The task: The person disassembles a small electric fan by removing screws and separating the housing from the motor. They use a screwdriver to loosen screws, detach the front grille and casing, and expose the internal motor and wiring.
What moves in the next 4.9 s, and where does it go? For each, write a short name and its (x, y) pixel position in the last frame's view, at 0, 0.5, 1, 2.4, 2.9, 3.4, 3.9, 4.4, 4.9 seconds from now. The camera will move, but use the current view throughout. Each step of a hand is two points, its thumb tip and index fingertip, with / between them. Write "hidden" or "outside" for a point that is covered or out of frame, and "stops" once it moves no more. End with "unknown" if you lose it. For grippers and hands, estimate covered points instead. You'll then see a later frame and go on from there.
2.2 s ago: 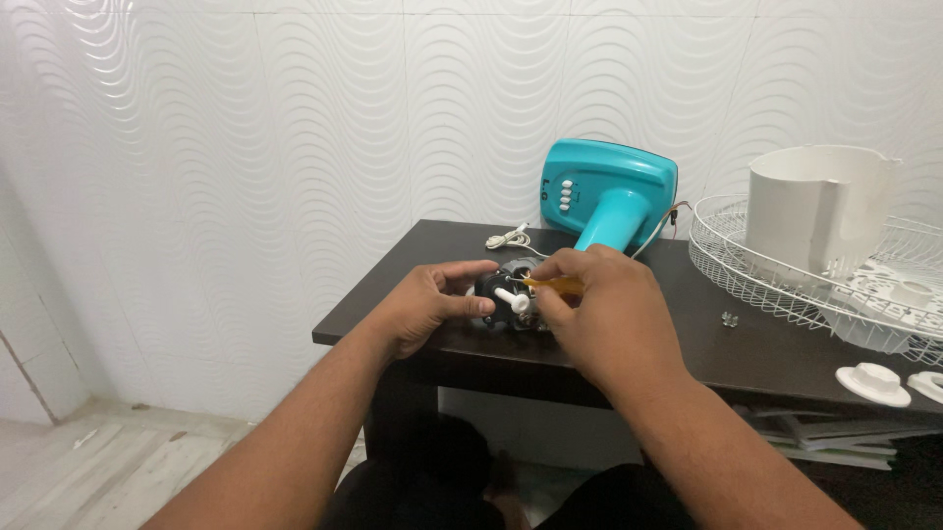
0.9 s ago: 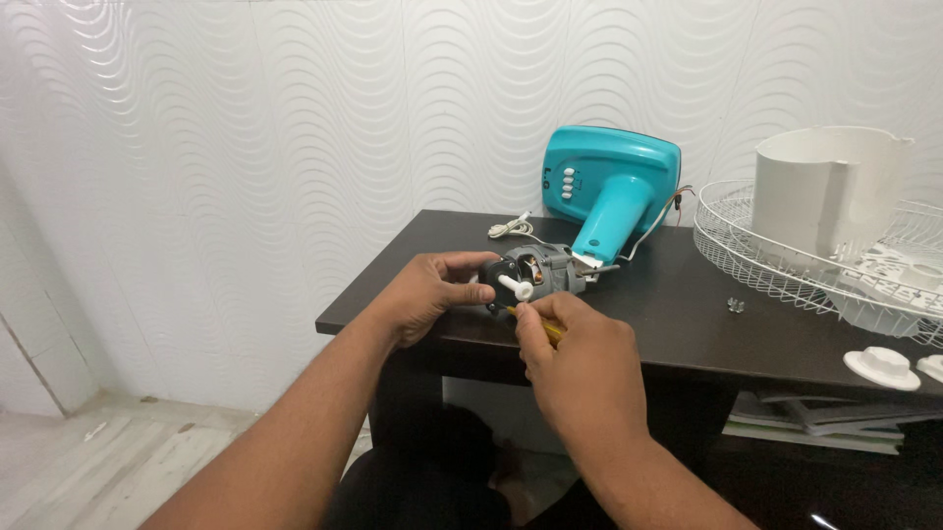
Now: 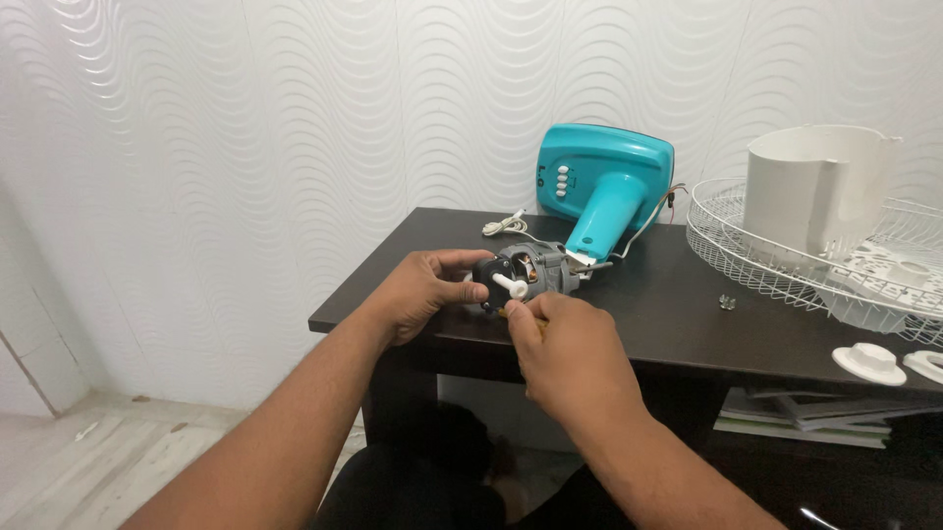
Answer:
yellow-handled screwdriver: (516, 315) (513, 317) (514, 318) (521, 320) (525, 321) (538, 327) (537, 324) (546, 328) (540, 332)
right hand: (509, 316)/(520, 338) (521, 313)/(533, 341) (516, 314)/(512, 334) (524, 316)/(545, 337) (532, 314)/(548, 338) (520, 328)/(535, 317) (549, 307)/(535, 337) (518, 315)/(536, 328) (514, 325)/(541, 333)

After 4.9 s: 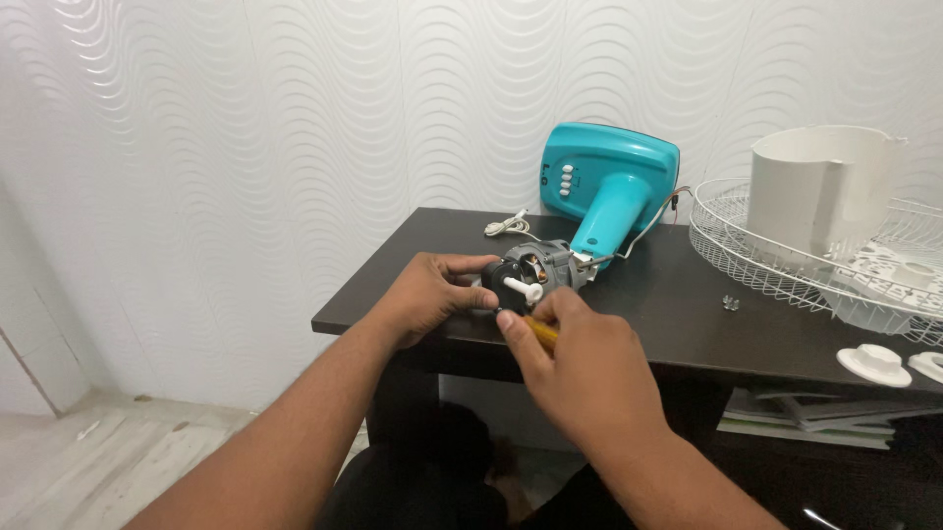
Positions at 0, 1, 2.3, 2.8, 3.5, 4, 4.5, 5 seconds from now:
yellow-handled screwdriver: (541, 331) (547, 331) (583, 346) (555, 330) (569, 329) stops
small metal screw: (500, 309) (500, 309) hidden hidden (498, 314) (616, 308) (726, 303) (719, 311)
right hand: (515, 324)/(542, 332) (527, 327)/(540, 327) (568, 339)/(578, 329) (548, 329)/(565, 313) (489, 324)/(508, 323) (547, 334)/(554, 326) (725, 312)/(736, 317) (721, 316)/(722, 308)

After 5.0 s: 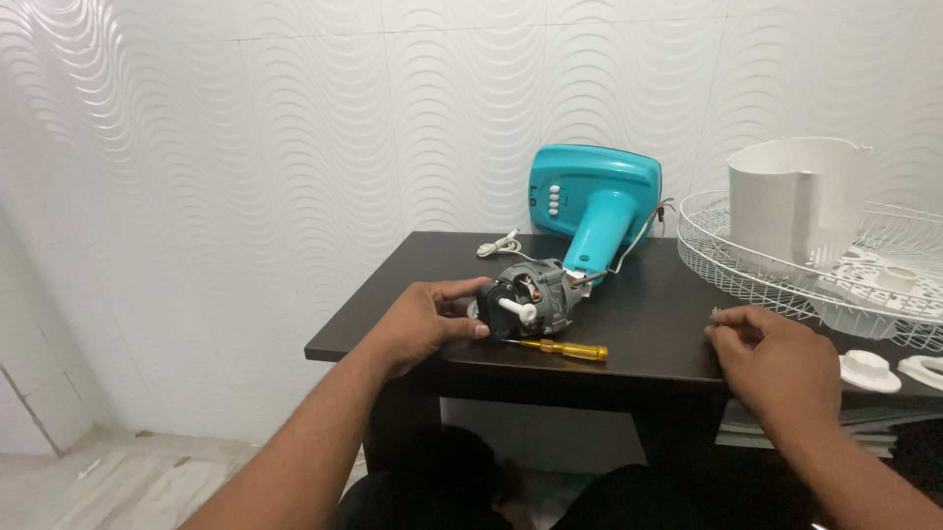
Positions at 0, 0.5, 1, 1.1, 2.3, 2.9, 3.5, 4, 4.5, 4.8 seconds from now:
right hand: (715, 331)/(716, 323) (710, 335)/(715, 331) (712, 344)/(713, 339) (712, 344)/(714, 335) (679, 356)/(703, 350) (698, 353)/(712, 335) (699, 348)/(715, 335) (708, 349)/(721, 333) (722, 378)/(735, 356) (700, 383)/(717, 387)

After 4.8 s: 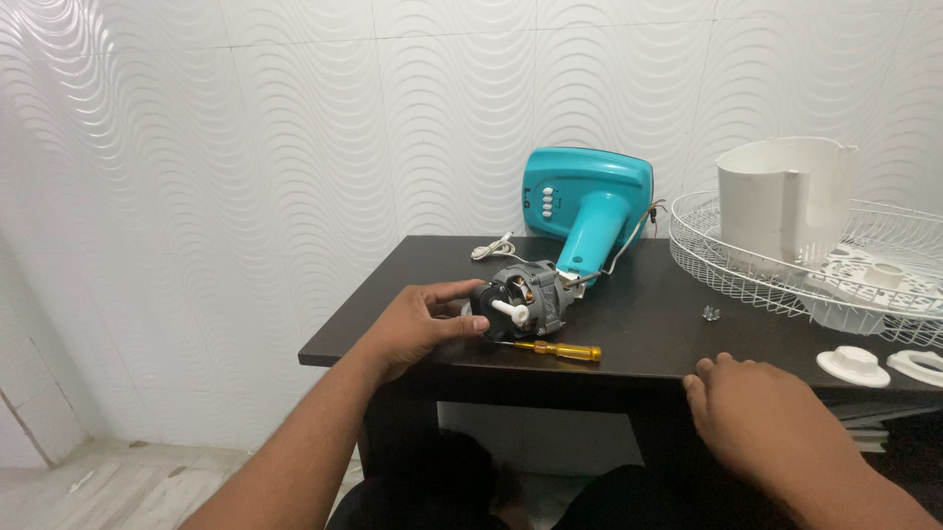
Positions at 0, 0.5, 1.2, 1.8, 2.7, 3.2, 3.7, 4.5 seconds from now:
yellow-handled screwdriver: (554, 349) (547, 347) (545, 301) (535, 304) (532, 303) (522, 298) (537, 301) (539, 299)
right hand: (689, 381)/(707, 384) (555, 367)/(565, 342) (559, 291)/(572, 330) (550, 283)/(559, 347) (545, 283)/(552, 341) (530, 298)/(543, 303) (516, 293)/(533, 291) (517, 294)/(528, 286)

